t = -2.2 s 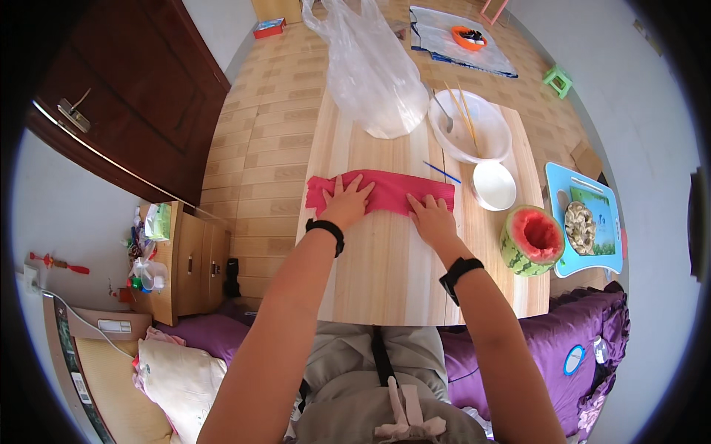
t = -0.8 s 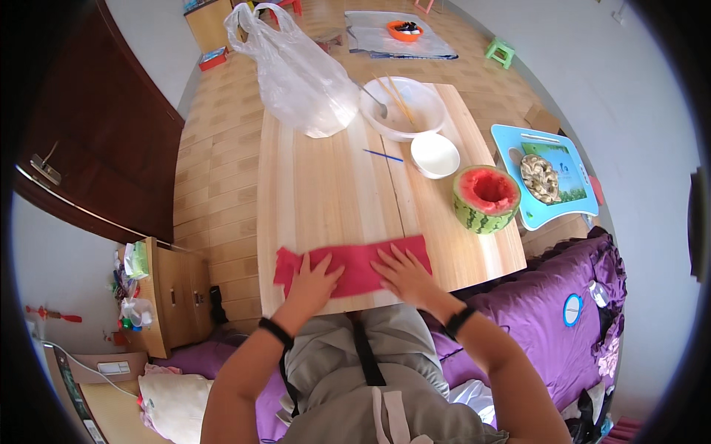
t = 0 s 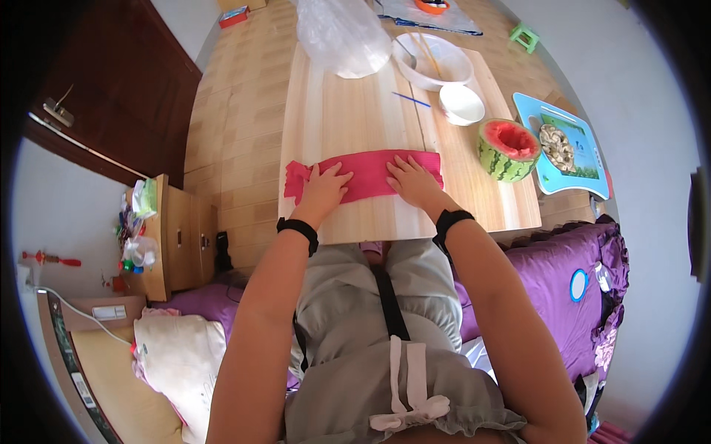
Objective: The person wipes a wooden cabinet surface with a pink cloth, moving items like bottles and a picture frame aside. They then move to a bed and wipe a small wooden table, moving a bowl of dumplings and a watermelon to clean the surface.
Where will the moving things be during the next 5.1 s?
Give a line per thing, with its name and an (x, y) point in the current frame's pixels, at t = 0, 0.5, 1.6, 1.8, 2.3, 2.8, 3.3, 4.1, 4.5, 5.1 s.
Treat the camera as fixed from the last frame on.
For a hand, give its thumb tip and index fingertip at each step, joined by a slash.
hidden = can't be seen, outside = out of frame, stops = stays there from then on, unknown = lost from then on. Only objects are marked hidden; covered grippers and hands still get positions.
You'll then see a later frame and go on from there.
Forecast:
pink cloth: (367, 174) (376, 196) (370, 149) (362, 131) (371, 185) (393, 161) (342, 179) (433, 183) (363, 171) (389, 192)
left hand: (345, 189)/(353, 174) (354, 214)/(361, 198) (345, 157)/(357, 142) (338, 138)/(349, 125) (347, 198)/(356, 180) (374, 171)/(381, 156) (318, 200)/(321, 182) (414, 186)/(418, 170) (329, 183)/(330, 166) (365, 215)/(375, 193)
right hand: (390, 181)/(390, 163) (404, 203)/(402, 184) (394, 165)/(400, 145) (383, 149)/(389, 131) (402, 201)/(401, 177) (418, 176)/(422, 157) (362, 189)/(349, 175) (444, 195)/(450, 175) (371, 187)/(369, 163) (430, 208)/(417, 191)

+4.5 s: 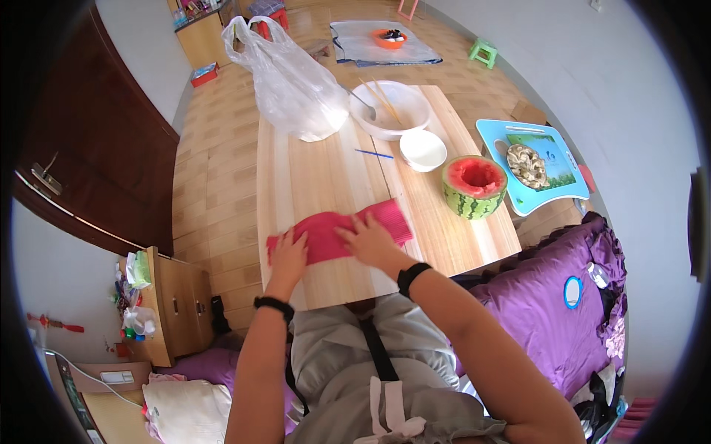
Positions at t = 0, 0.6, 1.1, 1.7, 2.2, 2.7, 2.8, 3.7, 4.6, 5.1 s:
pink cloth: (336, 234) (363, 251) (327, 179) (342, 227) (357, 228) (339, 186) (343, 206) (345, 190) (381, 260) (377, 230)
left hand: (306, 250)/(305, 234) (343, 276)/(349, 253) (313, 193)/(314, 176) (336, 257)/(334, 235) (344, 251)/(350, 228) (330, 209)/(332, 189) (330, 229)/(334, 208) (339, 208)/(339, 192) (361, 281)/(368, 263) (355, 253)/(362, 232)
right hand: (346, 248)/(340, 226) (404, 258)/(389, 245) (354, 195)/(343, 183) (374, 236)/(362, 225) (384, 247)/(375, 227) (358, 203)/(352, 185) (366, 222)/(357, 204) (356, 207)/(353, 193) (402, 278)/(395, 261) (518, 204)/(519, 203)

